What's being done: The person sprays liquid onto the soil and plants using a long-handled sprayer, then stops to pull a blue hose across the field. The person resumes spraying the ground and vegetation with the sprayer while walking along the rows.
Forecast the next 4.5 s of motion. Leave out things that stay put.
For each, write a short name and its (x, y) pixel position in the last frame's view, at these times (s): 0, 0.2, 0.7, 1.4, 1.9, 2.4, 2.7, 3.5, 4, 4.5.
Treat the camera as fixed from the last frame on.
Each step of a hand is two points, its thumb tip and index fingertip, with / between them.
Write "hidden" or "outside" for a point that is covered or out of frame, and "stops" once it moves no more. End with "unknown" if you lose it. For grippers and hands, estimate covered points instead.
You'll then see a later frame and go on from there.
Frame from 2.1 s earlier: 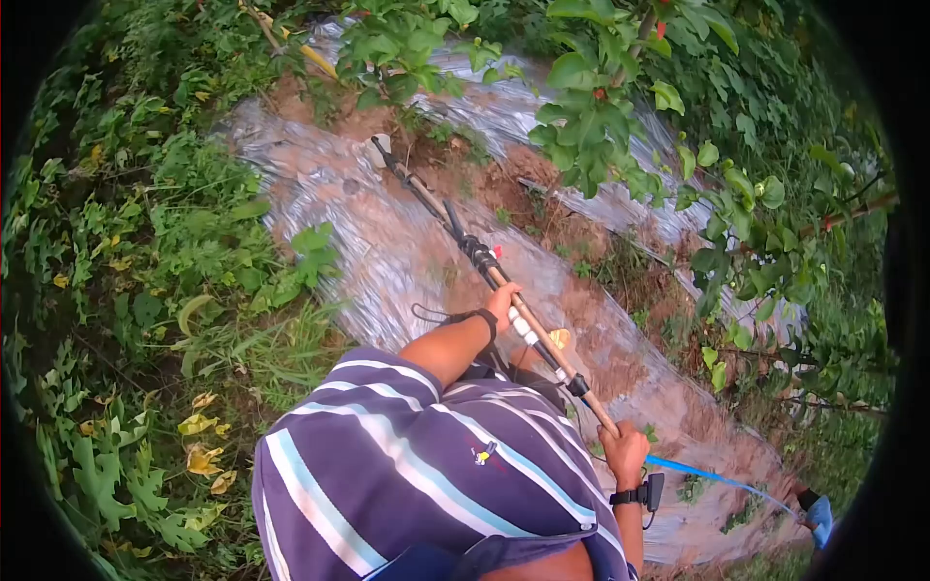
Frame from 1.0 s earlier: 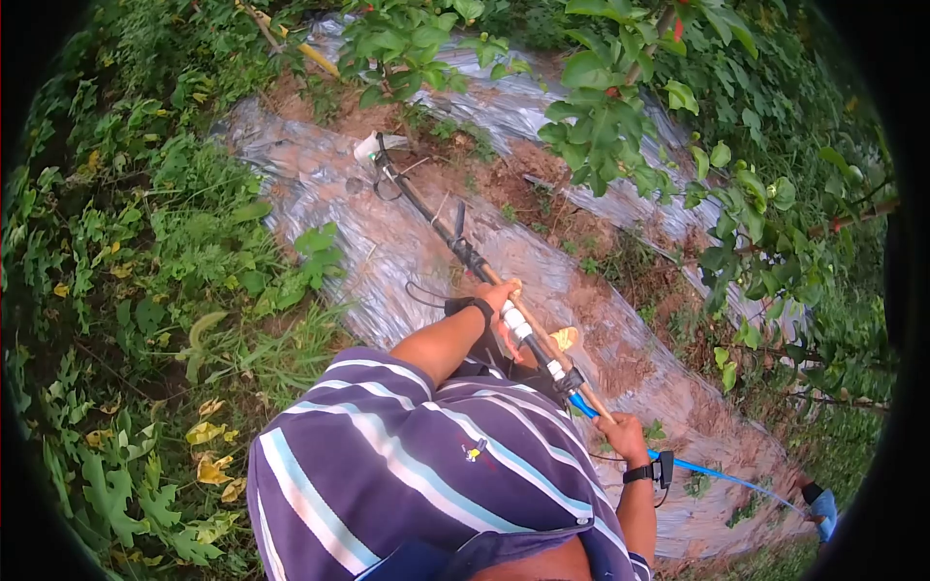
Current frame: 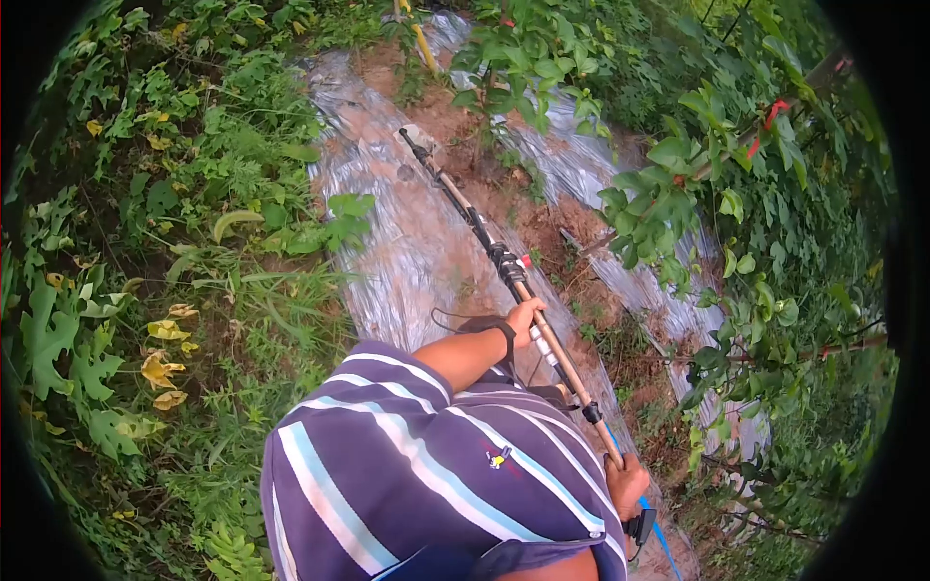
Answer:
long-handled sprayer with blue hose: (516, 279) (521, 299) (526, 353) (504, 350) (498, 351) (481, 238) (481, 227) (520, 303) (510, 321) (501, 333)
left hand: (544, 303)/(540, 307) (549, 318)/(544, 321) (557, 364)/(555, 367) (536, 361)/(534, 363) (531, 364)/(530, 366) (500, 259)/(493, 263) (500, 246)/(490, 250) (551, 321)/(545, 322) (543, 336)/(539, 338) (535, 345)/(532, 349)
right hand: (610, 459)/(621, 466) (624, 465)/(635, 471) (642, 490)/(654, 496) (634, 482)/(645, 483) (631, 479)/(646, 481) (585, 374)/(586, 391) (580, 355)/(579, 372) (632, 457)/(644, 461) (629, 471)/(642, 475) (627, 474)/(640, 477)

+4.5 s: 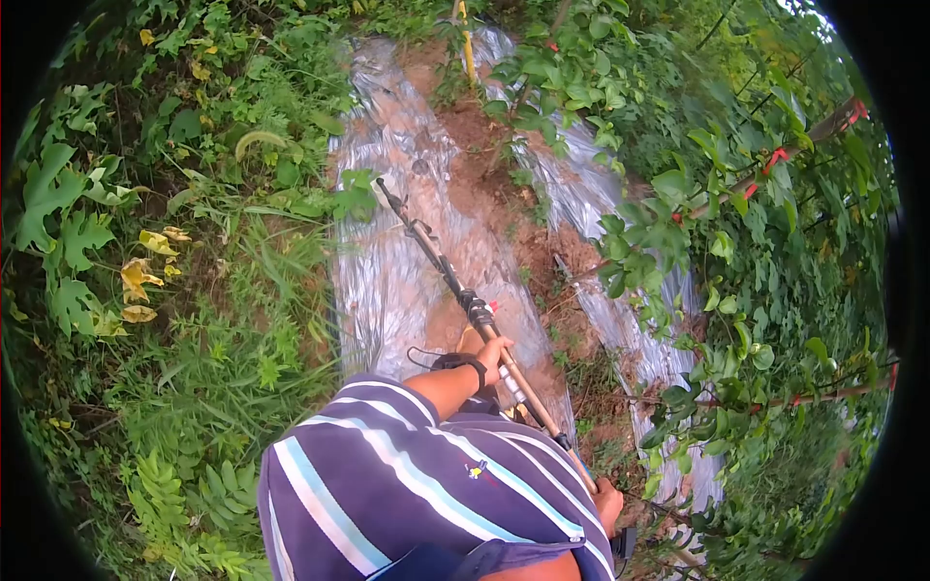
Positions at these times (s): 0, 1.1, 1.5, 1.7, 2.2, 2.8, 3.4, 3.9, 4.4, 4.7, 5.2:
long-handled sprayer with blue hose: (482, 320) (474, 314) (473, 251) (479, 231) (489, 220) (503, 301) (507, 309) (501, 294) (505, 297) (518, 330) (519, 385)
left hand: (512, 341)/(508, 346) (504, 335)/(501, 341) (499, 275)/(496, 279) (500, 258)/(496, 262) (504, 250)/(497, 253) (527, 328)/(523, 328) (533, 331)/(529, 335) (528, 320)/(527, 323) (529, 324)/(527, 327) (542, 349)/(539, 351) (546, 402)/(544, 404)
right hand: (582, 485)/(595, 491) (580, 471)/(594, 479) (559, 418)/(564, 428) (558, 380)/(554, 398) (563, 372)/(561, 391) (599, 470)/(610, 476) (597, 481)/(609, 489) (594, 467)/(607, 479) (593, 469)/(603, 480) (602, 489)/(614, 498) (617, 527)/(627, 531)

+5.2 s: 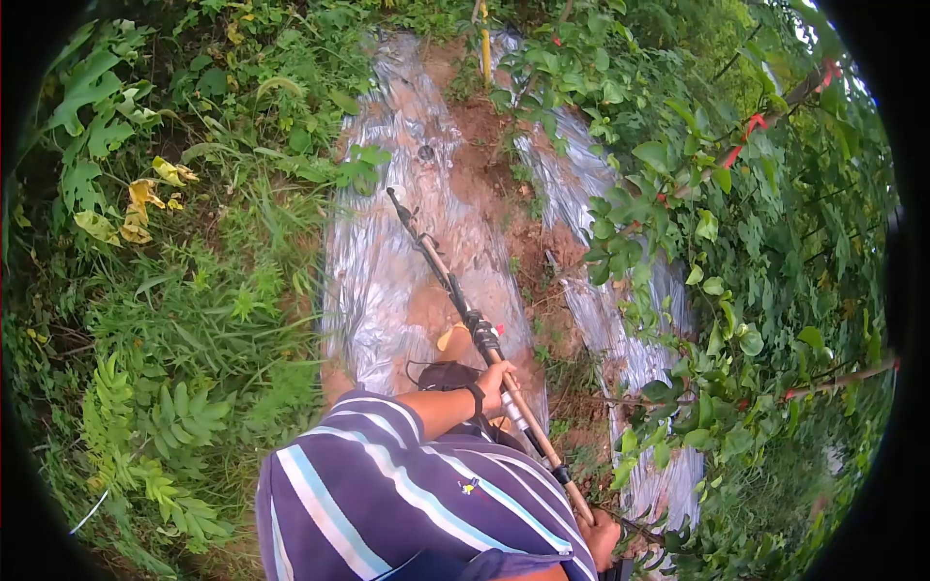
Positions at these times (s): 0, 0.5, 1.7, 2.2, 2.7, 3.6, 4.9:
long-handled sprayer with blue hose: (485, 341) (457, 301) (487, 278) (504, 309) (489, 329) (441, 333) (436, 176)
left hand: (514, 368)/(512, 371) (486, 326)/(484, 328) (505, 306)/(505, 308) (526, 332)/(519, 337) (508, 338)/(508, 343) (465, 340)/(466, 342) (436, 191)/(433, 191)
right hand: (581, 517)/(593, 524) (581, 459)/(594, 466) (560, 465)/(572, 475) (557, 512)/(566, 515) (573, 525)/(581, 533) (586, 494)/(597, 502) (532, 317)/(529, 338)

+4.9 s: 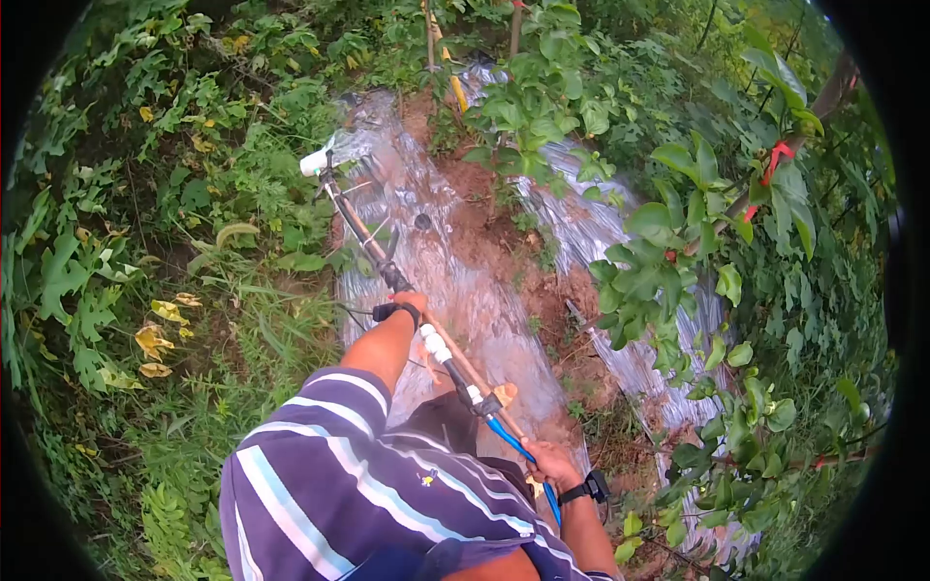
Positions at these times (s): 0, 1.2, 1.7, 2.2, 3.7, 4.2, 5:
long-handled sprayer with blue hose: (408, 295) (460, 432) (445, 451) (441, 449) (418, 278) (450, 322) (453, 437)
left hand: (421, 296)/(418, 296) (486, 433)/(490, 431) (478, 449)/(477, 448) (473, 445)/(474, 444) (428, 293)/(428, 290) (468, 329)/(466, 332) (482, 437)/(481, 446)
right hand: (526, 439)/(525, 459) outside outside outside (523, 423)/(520, 442) (548, 489)/(560, 495) outside

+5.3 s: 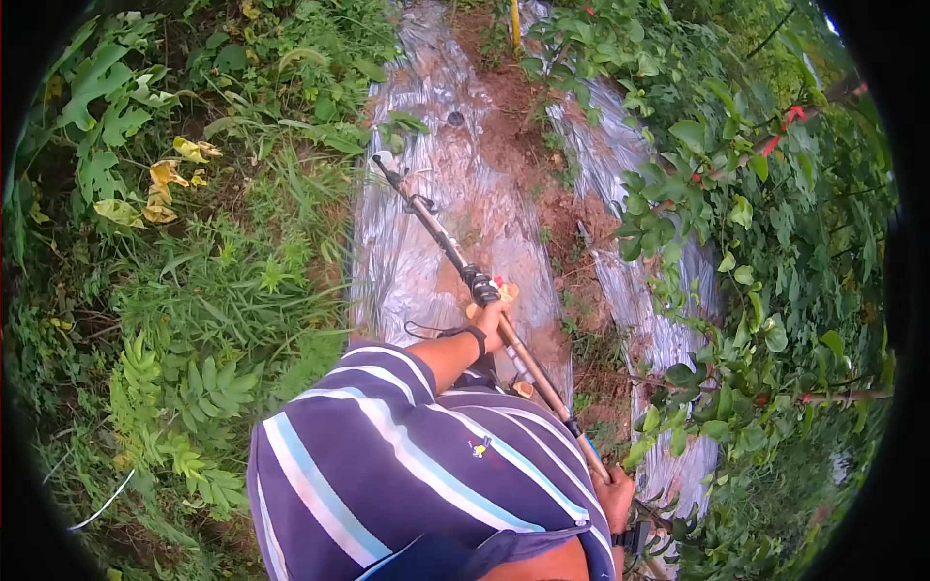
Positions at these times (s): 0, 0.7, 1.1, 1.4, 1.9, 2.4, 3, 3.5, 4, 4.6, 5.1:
long-handled sprayer with blue hose: (484, 292) (480, 288) (475, 298) (472, 293) (482, 169) (506, 163) (513, 247) (502, 256) (497, 259) (494, 266) (486, 277)
left hand: (509, 306)/(507, 307) (505, 299)/(503, 303) (500, 311)/(499, 316) (498, 308)/(496, 312) (489, 195)/(486, 194) (513, 185)/(510, 187) (526, 264)/(528, 271) (521, 272)/(522, 278) (515, 276)/(518, 279) (515, 280)/(514, 283) (508, 297)/(506, 299)
right hand: (594, 473)/(606, 478) (590, 469)/(601, 474) (597, 467)/(611, 477) (604, 454)/(613, 461) (575, 325)/(571, 345) (577, 330)/(577, 347) (595, 440)/(605, 449) (584, 451)/(596, 461) (587, 452)/(598, 462) (583, 456)/(595, 465) (594, 457)/(605, 467)

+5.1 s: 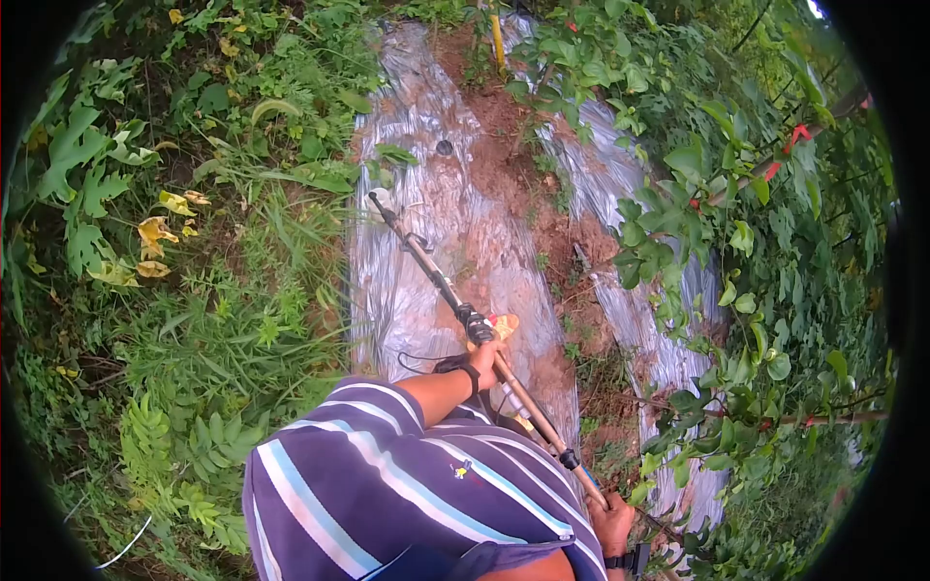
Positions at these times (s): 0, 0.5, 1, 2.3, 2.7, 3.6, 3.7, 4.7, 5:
long-handled sprayer with blue hose: (480, 330) (464, 234) (491, 182) (522, 315) (507, 314) (495, 320) (496, 324) (466, 250) (459, 177)
left hand: (504, 345)/(502, 346) (484, 255)/(482, 256) (491, 201)/(483, 200) (536, 333)/(537, 336) (524, 331)/(529, 331) (519, 335)/(518, 335) (518, 336)/(516, 336) (486, 269)/(481, 268) (465, 201)/(460, 202)
right hand: (593, 501)/(604, 509) (585, 392)/(587, 412) (570, 334)/(560, 353) (586, 505)/(595, 513) (586, 499)/(596, 506) (602, 498)/(613, 502) (603, 497)/(615, 502) (605, 392)/(608, 411) (563, 323)/(563, 343)

